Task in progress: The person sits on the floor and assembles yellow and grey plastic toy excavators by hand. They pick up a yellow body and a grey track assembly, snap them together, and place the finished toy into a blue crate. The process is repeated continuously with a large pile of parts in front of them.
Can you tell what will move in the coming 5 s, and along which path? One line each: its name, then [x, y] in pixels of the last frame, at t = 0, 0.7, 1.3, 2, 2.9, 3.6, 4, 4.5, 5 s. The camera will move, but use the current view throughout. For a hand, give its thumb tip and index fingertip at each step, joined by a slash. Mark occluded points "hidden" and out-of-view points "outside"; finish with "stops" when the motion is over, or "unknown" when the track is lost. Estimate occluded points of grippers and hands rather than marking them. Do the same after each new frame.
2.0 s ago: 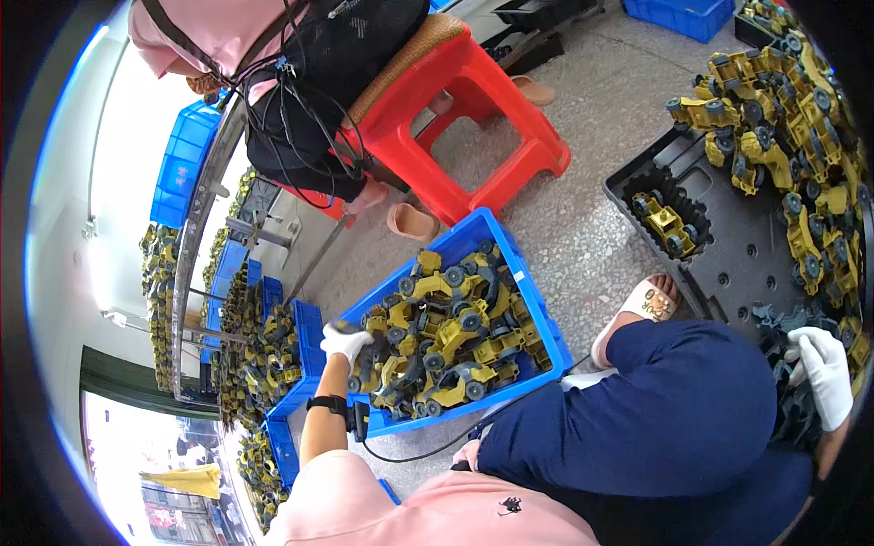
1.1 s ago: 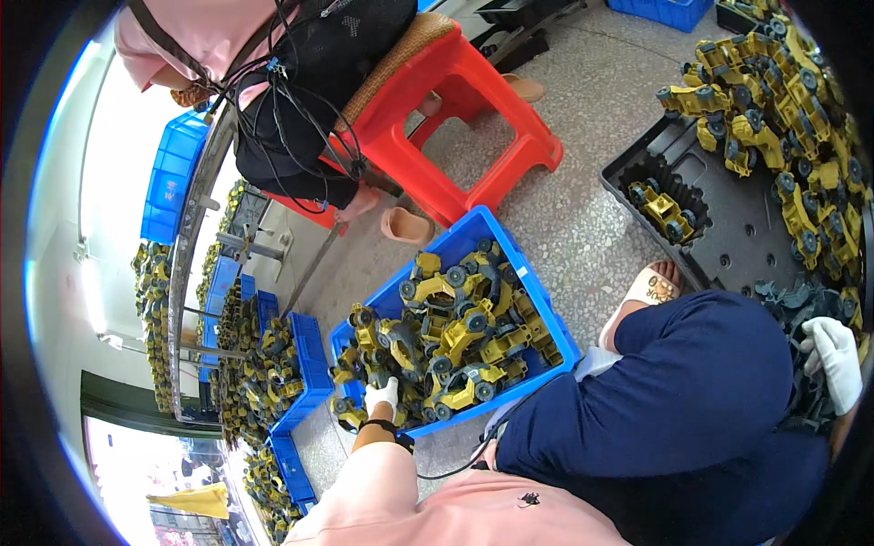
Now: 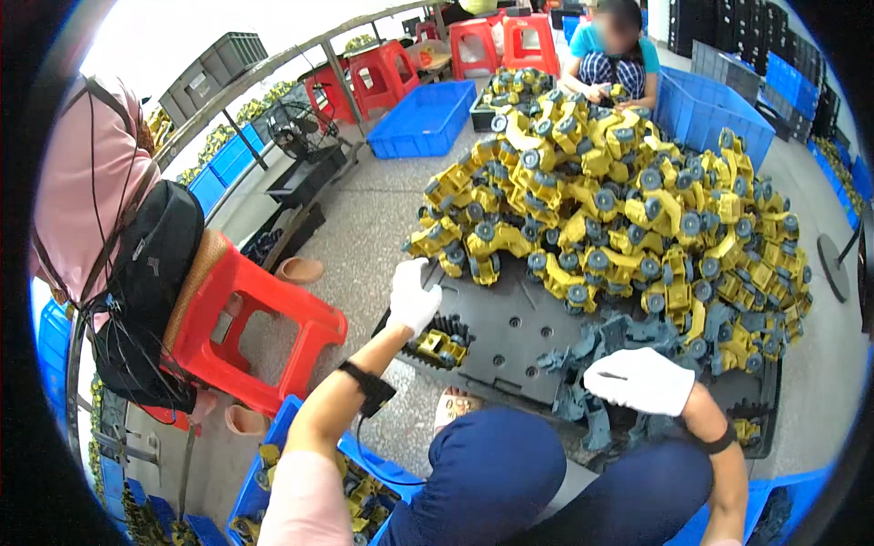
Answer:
yellow wheeled toy body: [434, 240] [470, 194] [480, 301] [556, 320] [465, 308] [573, 336] [598, 334] [603, 326] [636, 363]
grey plastic toy chassis part: hidden hidden hidden hidden hidden [650, 342] [636, 348] [657, 341] [641, 373]
left hand: [435, 287]/[424, 262] [462, 209]/[450, 195] [480, 313]/[481, 293] [542, 341]/[544, 305] [450, 284]/[476, 282] [574, 346]/[590, 324] [606, 378]/[616, 317] [599, 348]/[612, 308] [620, 412]/[643, 354]
right hand: [592, 384]/[594, 386] [585, 378]/[584, 376] [596, 376]/[595, 371] [560, 365]/[574, 319] [664, 349]/[664, 327] [667, 349]/[671, 325] [623, 379]/[642, 317] [644, 359]/[669, 318] [653, 338]/[630, 336]

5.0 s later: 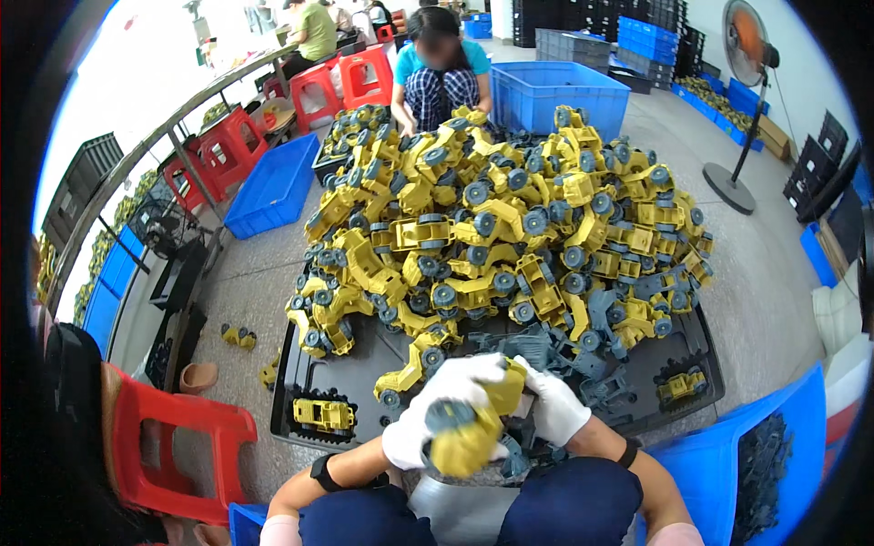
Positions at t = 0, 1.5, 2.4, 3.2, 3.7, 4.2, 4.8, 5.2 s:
yellow wheeled toy body: [479, 415] [461, 380] [463, 383] [466, 390] [459, 385] [448, 378] [214, 517] outside
grey plastic toy chassis part: [523, 396] [513, 389] [512, 396] [508, 404] [493, 383] [474, 372] [227, 512] outside
left hand: [495, 457]/[495, 395] [485, 423]/[478, 360] [481, 411]/[472, 367] [487, 424]/[475, 371] [495, 442]/[505, 414] [457, 392]/[473, 352] [234, 530]/[222, 507] outside
right hand: [522, 358]/[499, 362] [500, 420]/[519, 357] [503, 424]/[518, 364] [499, 434]/[507, 369] [491, 409]/[498, 344] [456, 335]/[446, 322] [457, 407]/[451, 411] [465, 420]/[466, 426]

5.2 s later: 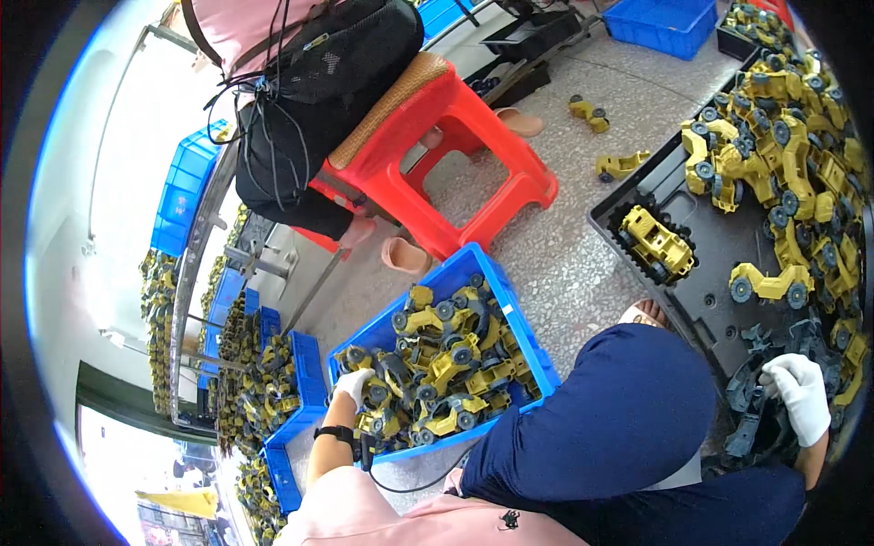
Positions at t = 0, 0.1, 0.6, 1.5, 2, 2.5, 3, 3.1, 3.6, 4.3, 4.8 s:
yellow wheeled toy body: [362, 375] [373, 360] hidden hidden hidden hidden hidden hidden hidden hidden hidden
grey plastic toy chassis part: [382, 374] [396, 360] hidden hidden hidden hidden hidden hidden hidden hidden hidden
yellow wheeled toy body: [589, 113] [589, 113] [589, 113] [590, 117] [599, 128] [711, 182] [767, 272] [771, 278] [831, 330] [844, 341] [830, 347]
grey plastic toy chassis part: hidden hidden hidden hidden hidden [798, 335] [766, 341] [776, 343] [847, 372] [848, 386] [837, 390]
left hand: [377, 376]/[375, 373] [378, 367]/[364, 365] [593, 174]/[595, 151] [595, 127]/[599, 115] [605, 116]/[595, 114] [705, 156]/[722, 167] [768, 253]/[785, 257] [771, 263]/[785, 258] [809, 364]/[830, 325] [813, 387]/[842, 321] [800, 382]/[831, 320]
right hand: [778, 371]/[770, 376] [783, 375]/[776, 380] [801, 367]/[793, 367] unknown

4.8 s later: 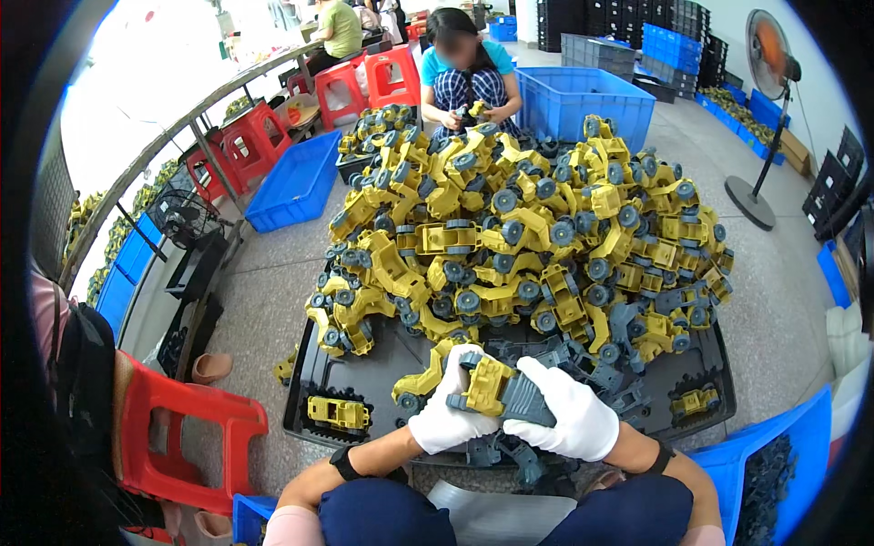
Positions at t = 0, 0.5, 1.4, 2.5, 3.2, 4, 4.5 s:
grey plastic toy chassis part: [527, 400] [518, 410] [515, 383] hidden hidden hidden hidden
yellow wheeled toy body: [287, 367] [287, 367] [287, 367] [287, 367] [298, 389] [364, 406] [379, 411]
left hand: [499, 419]/[482, 359] [489, 409]/[480, 373] [480, 392]/[497, 351] [255, 429]/[253, 412] [306, 402]/[292, 396] [364, 398]/[380, 384] [388, 417]/[403, 396]
right hand: [506, 432]/[525, 359] [502, 444]/[519, 368] [537, 346]/[511, 323] [511, 375]/[503, 382] [524, 379]/[519, 388] [537, 380]/[537, 367] [464, 397]/[478, 394]

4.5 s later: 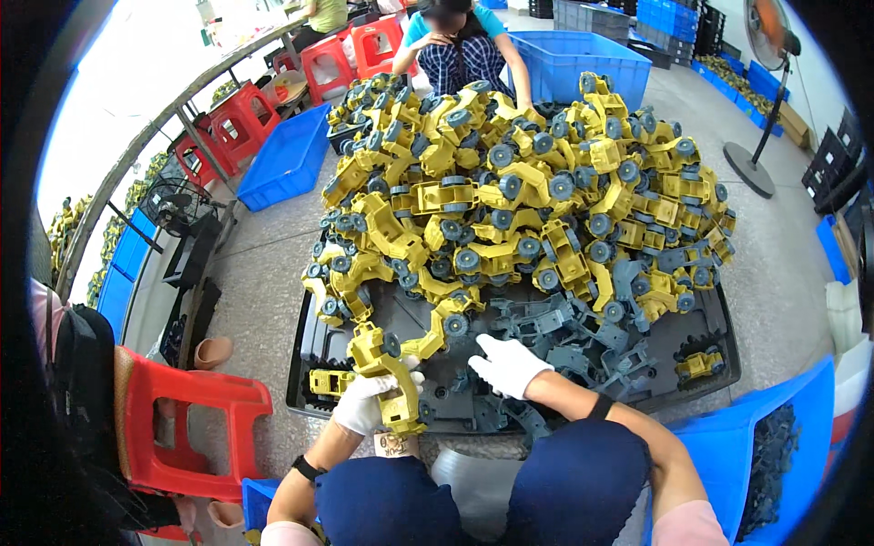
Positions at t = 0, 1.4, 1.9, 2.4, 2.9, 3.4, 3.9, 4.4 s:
yellow wheeled toy body: [386, 377] [401, 377] [425, 362] [468, 344] [473, 333] [480, 323] [481, 326] [484, 334]
grey plastic toy chassis part: hidden [475, 360] [505, 289] [510, 305] [532, 319] [527, 339] [526, 343] [526, 352]
left hand: [395, 382]/[410, 360] [419, 379]/[418, 365] [438, 380]/[462, 318] [486, 358]/[496, 304] [503, 363]/[487, 299] [503, 354]/[475, 294] [512, 348]/[471, 298] [503, 347]/[477, 305]
right hand: [473, 360]/[486, 356] [470, 365]/[466, 346] [539, 300]/[532, 290] [511, 341]/[540, 265] [531, 348]/[548, 283] [523, 372]/[532, 306] [521, 374]/[526, 309] [523, 391]/[525, 312]

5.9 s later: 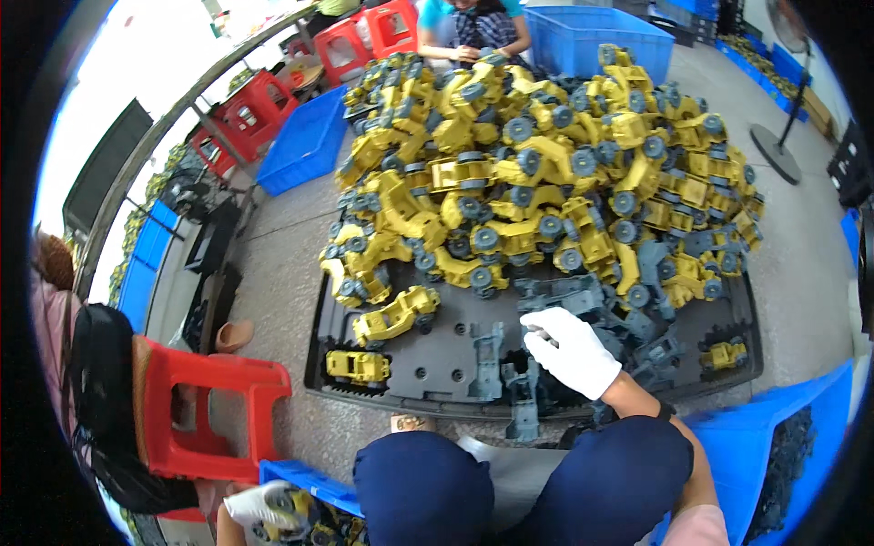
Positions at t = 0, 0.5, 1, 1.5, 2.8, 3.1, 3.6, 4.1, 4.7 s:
yellow wheeled toy body: [396, 315] [396, 315] [401, 308] [405, 332] [462, 330] [474, 328] [471, 328] [472, 336] [485, 328]
grey plastic toy chassis part: [485, 362] [485, 362] [485, 362] [489, 362] [516, 331] [521, 324] [515, 340] [515, 350] [518, 335]
left hand: [299, 526]/[307, 499] [300, 465]/[296, 465] [406, 325]/[387, 299] [428, 346]/[409, 321] [493, 345]/[477, 301] [492, 355]/[478, 288] [498, 353]/[468, 298] [489, 347]/[465, 306] [502, 381]/[511, 326]
right hand: [529, 341]/[525, 324] [513, 360]/[507, 352] [508, 356]/[503, 348] [469, 358]/[488, 337] [507, 356]/[521, 294] [505, 349]/[523, 292] [499, 366]/[514, 315] [497, 383]/[511, 317] [502, 361]/[519, 290]

